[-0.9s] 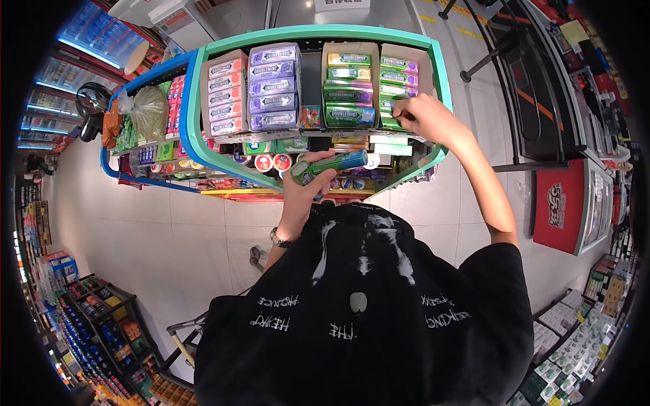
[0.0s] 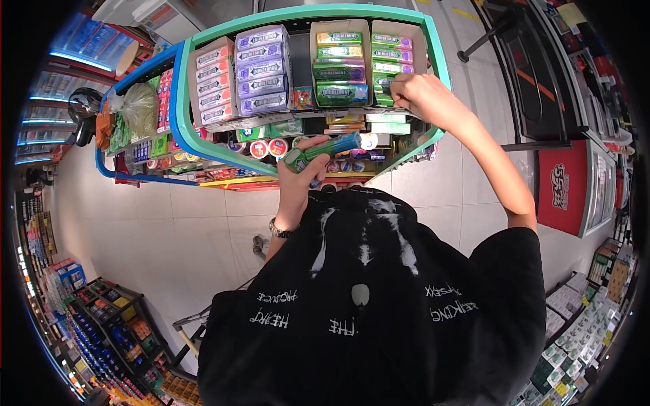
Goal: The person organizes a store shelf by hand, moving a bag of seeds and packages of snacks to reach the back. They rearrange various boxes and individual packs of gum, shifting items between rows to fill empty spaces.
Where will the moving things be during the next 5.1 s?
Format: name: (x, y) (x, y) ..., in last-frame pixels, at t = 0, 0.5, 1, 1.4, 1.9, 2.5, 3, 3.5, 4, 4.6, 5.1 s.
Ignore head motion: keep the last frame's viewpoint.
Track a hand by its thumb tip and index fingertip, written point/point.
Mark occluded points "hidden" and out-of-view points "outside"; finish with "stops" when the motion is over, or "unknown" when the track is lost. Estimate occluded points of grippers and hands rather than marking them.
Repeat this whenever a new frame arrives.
green and blue Doublemint tin: (334, 145) (340, 151) (347, 152) (349, 149) (376, 124) (392, 95) (396, 99) stops
green and blue Doublemint tin: (295, 159) (300, 165) (307, 165) (307, 162) (336, 136) (324, 131) (329, 133) (401, 84) (393, 82) stops
green and blue Doublemint tin: (341, 94) (341, 94) (341, 94) (341, 94) (341, 94) (341, 94) (341, 94) (341, 94) (345, 91) (277, 62) (283, 67)
green and purple Doublemint tin: (339, 74) (339, 74) (339, 74) (339, 74) (339, 74) (339, 74) (339, 74) (339, 74) (339, 74) (340, 68) (359, 43)
left hand: (324, 157)/(324, 139) (328, 162)/(328, 144) (338, 163)/(337, 145) (338, 161)/(337, 143) (369, 139)/(367, 111) (339, 121)/(350, 114) (297, 113)/(325, 118) (351, 117)/(342, 87) (337, 105)/(341, 85) (282, 86)/(269, 67) (284, 94)/(270, 73)
right hand: (403, 98)/(404, 97) (401, 95)/(400, 93) (399, 95)/(399, 95) (403, 84)/(400, 82) (395, 141)/(386, 114) (410, 105)/(402, 85) (371, 138)/(373, 113) (412, 104)/(407, 78) (407, 85)/(398, 74) (354, 72)/(345, 52) (366, 53)/(365, 35)

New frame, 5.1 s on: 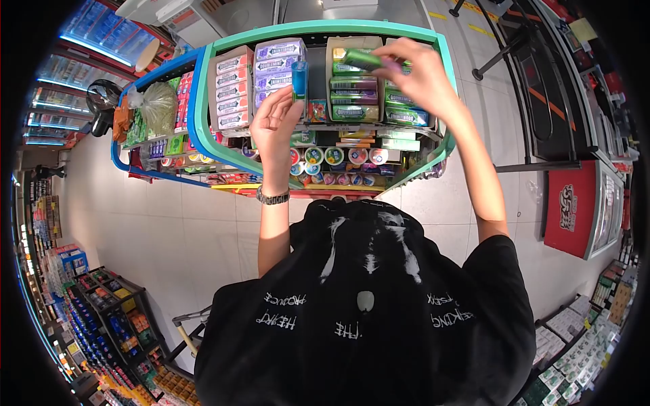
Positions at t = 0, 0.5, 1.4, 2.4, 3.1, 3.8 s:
green and blue Doublemint tin: (300, 80) (320, 84) (313, 92) (315, 114) (327, 130) (302, 127)
green and purple Doublemint tin: (372, 61) (404, 81) hidden (405, 83) (405, 83) hidden
green Doublemint tin: (353, 83) (353, 83) (353, 81) (404, 63) (402, 67) (406, 85)
left hand: (298, 106)/(287, 86) (317, 111)/(307, 90) (312, 119)/(299, 100) (313, 139)/(299, 123) (325, 159)/(312, 143) (295, 155)/(286, 138)
right hand: (378, 71)/(378, 53) (411, 82)/(408, 74) (366, 83)/(362, 70) (417, 54)/(417, 51) (413, 65)/(404, 52) (365, 102)/(358, 89)

